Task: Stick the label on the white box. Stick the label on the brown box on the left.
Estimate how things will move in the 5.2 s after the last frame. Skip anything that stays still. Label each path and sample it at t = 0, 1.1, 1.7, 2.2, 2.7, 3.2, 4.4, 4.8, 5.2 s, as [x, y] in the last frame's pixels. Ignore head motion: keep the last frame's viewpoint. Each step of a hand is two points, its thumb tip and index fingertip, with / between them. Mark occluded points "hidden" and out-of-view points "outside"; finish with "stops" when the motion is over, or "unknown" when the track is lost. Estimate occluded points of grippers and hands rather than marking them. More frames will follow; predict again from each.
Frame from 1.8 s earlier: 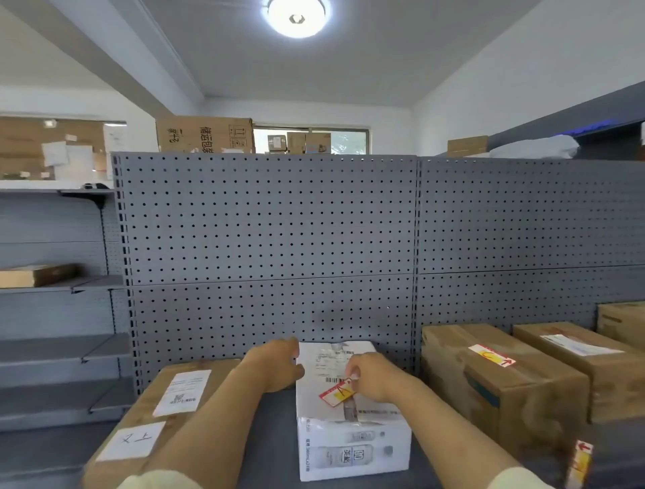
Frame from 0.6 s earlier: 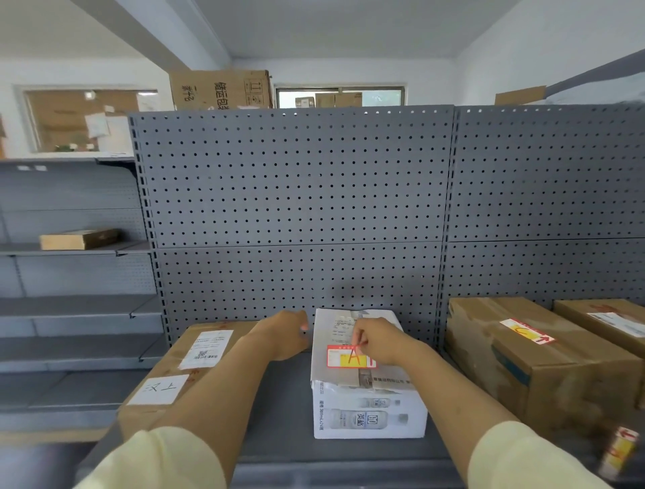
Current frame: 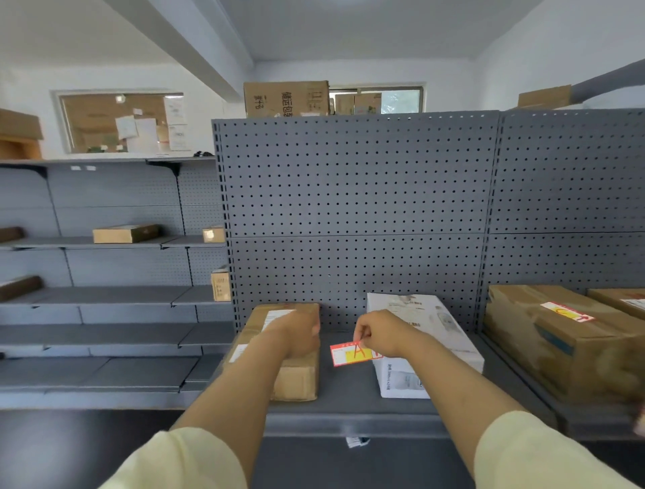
red and yellow label marked A: [354, 353] [286, 409] [276, 418] [271, 421] [272, 420] [278, 417] stops
left hand: [314, 332]/[315, 325] [242, 431]/[257, 414] [237, 427]/[259, 415] [226, 426]/[245, 416] [238, 405]/[250, 397] [313, 357]/[316, 348] [630, 363]/[605, 354] outside/[632, 347] outside
right hand: [365, 340]/[358, 341] [302, 396]/[292, 402] [287, 399]/[279, 404] [283, 397]/[275, 399] [289, 396]/[282, 391] [345, 365]/[347, 355] outside outside outside

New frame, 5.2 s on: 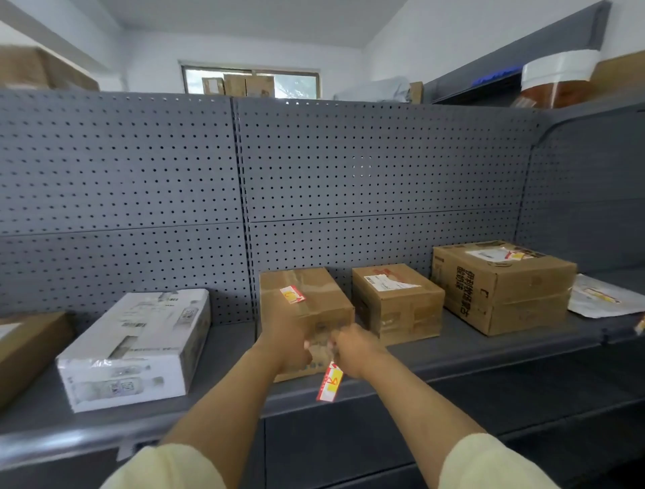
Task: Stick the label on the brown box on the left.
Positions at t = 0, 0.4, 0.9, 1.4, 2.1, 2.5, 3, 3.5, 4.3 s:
red and yellow label marked B: [331, 382] [328, 390] [318, 381] [225, 385] [126, 414] [135, 407] [141, 411] [132, 412] [120, 429]
left hand: [306, 349]/[308, 343] [297, 371]/[295, 369] [269, 390]/[269, 386] [174, 420]/[179, 413] [36, 431]/[64, 418] [61, 441]/[85, 422] [81, 446]/[105, 417] [76, 445]/[112, 419] [60, 419]/[89, 411]
right hand: [342, 351]/[336, 346] [339, 368]/[331, 360] [328, 365]/[322, 349] [248, 368]/[238, 366] [134, 395]/[131, 391] [134, 386]/[137, 381] [145, 391]/[146, 387] [141, 393]/[139, 388] [134, 408]/[127, 399]

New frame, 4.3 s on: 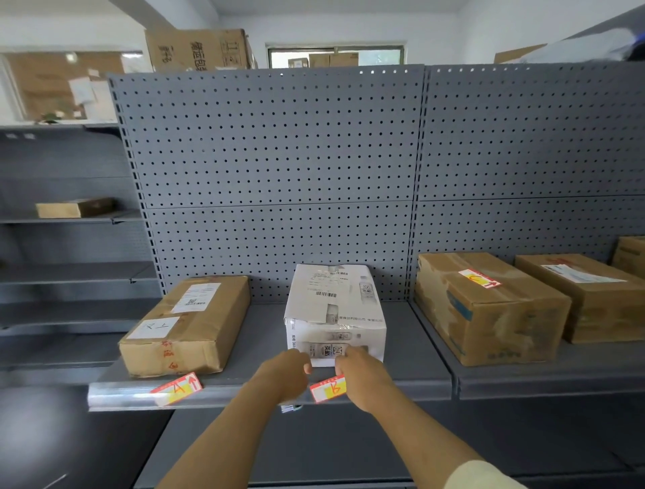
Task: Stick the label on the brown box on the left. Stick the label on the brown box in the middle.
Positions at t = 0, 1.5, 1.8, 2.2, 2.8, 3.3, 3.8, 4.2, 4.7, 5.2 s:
red and yellow label marked C: [480, 278] [484, 277] [482, 277] [478, 271] [508, 277] [572, 340] [577, 373] [574, 370] [549, 384] [557, 383]
left hand: [297, 372]/[311, 369] [441, 290]/[440, 288] [439, 284]/[438, 282] [431, 291]/[433, 290] [450, 312]/[451, 310] [483, 355]/[480, 353] [513, 398]/[506, 372] [506, 399]/[504, 381] [504, 396]/[505, 383] [495, 379]/[493, 373]
right hand: [355, 372]/[342, 362] [502, 277]/[498, 271] [490, 269]/[497, 270] [485, 276]/[487, 273] [516, 273]/[510, 274] [570, 332]/[563, 333] [576, 360]/[562, 358] [568, 357]/[555, 356] [538, 366]/[526, 365] [550, 365]/[527, 357]

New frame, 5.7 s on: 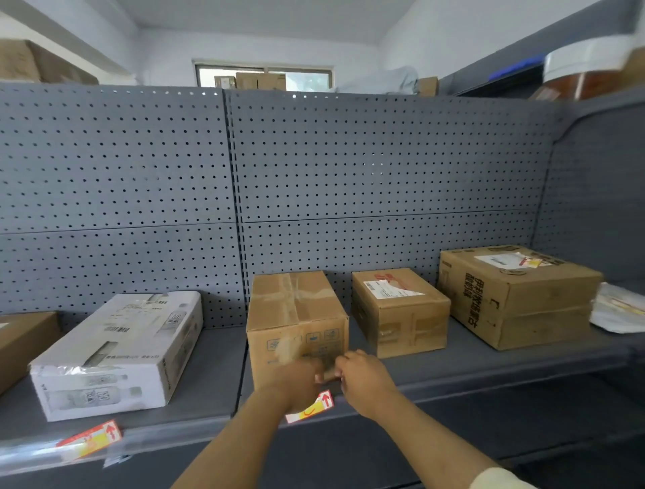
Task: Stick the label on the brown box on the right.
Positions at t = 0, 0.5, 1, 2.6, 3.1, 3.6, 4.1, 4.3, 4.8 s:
red and yellow label marked D: [530, 262] [530, 262] [530, 262] [533, 263] [521, 276] [531, 274] [507, 287] [483, 318] [446, 373]
left hand: [315, 384]/[321, 379] [403, 364]/[411, 355] [502, 329]/[498, 329] [532, 320]/[529, 321] [526, 329]/[529, 330] [525, 330]/[528, 333] [500, 337]/[497, 334] [466, 343]/[463, 343] [423, 384]/[426, 378]
right hand: [346, 373]/[339, 365] [452, 366]/[439, 354] [555, 345]/[539, 334] [550, 282]/[528, 261] [540, 269]/[519, 265] [542, 274]/[535, 266] [521, 278]/[514, 279] [497, 306]/[488, 309] [461, 359]/[446, 360]

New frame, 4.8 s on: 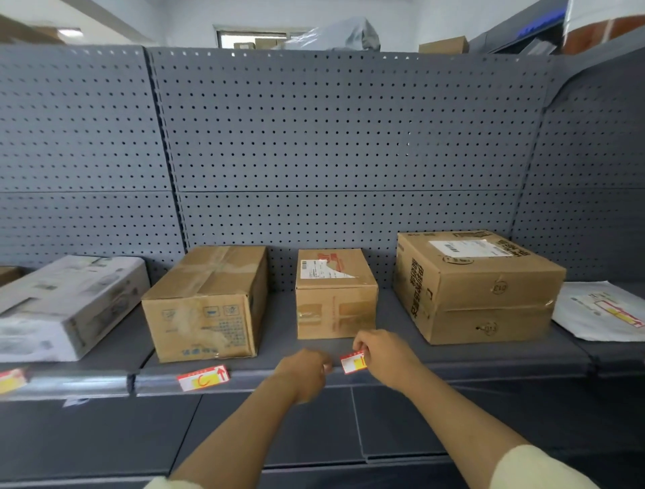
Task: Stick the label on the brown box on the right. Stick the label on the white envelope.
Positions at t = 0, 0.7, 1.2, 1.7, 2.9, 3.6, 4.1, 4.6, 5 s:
red and yellow label marked D: [354, 362] [348, 366] [340, 372] [364, 367] stops
red and yellow label marked E: outside outside outside outside outside [623, 366] [615, 335] [571, 337] [502, 346]
left hand: [319, 371]/[331, 364] [318, 376]/[328, 365] [316, 368]/[323, 362] [365, 351]/[366, 348] [620, 350]/[616, 349] [624, 323]/[622, 321] [616, 318]/[613, 315] [602, 331]/[591, 326] [514, 343]/[507, 334]
right hand: [370, 349]/[354, 348] [358, 351]/[351, 353] [354, 351]/[345, 351] [397, 353]/[391, 343] outside outside outside outside/[622, 316] [563, 328]/[553, 331]

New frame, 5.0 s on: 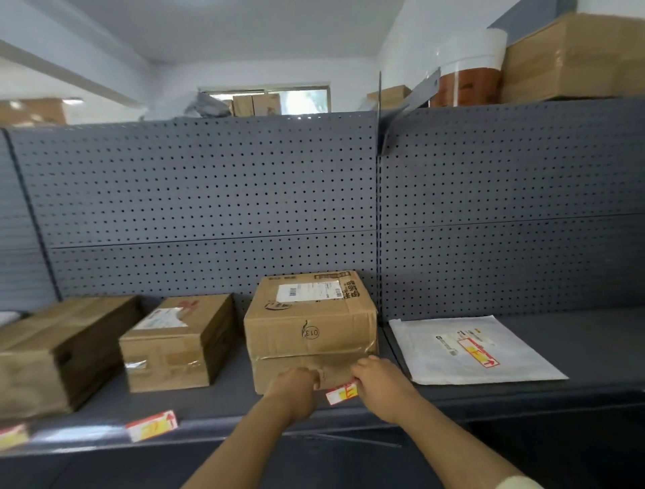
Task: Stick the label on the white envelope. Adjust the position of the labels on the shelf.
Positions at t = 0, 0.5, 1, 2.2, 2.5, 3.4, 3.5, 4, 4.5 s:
red and yellow label marked E: [343, 393] [282, 405] [292, 400] [299, 403] [295, 407] [291, 417] [295, 416] hidden hidden
left hand: [309, 392]/[317, 382] [266, 417]/[277, 405] [276, 419]/[287, 408] [275, 424]/[282, 411] [273, 425]/[287, 409] [276, 410]/[288, 399] [283, 403]/[297, 392] [381, 373]/[390, 368] [437, 342]/[448, 337]
right hand: [361, 375]/[359, 377] [318, 385]/[311, 382] [325, 382]/[317, 380] [331, 388]/[327, 387] [328, 390]/[322, 390] [326, 396]/[321, 389] [328, 389]/[326, 384] [417, 376]/[415, 368] [485, 348]/[484, 340]

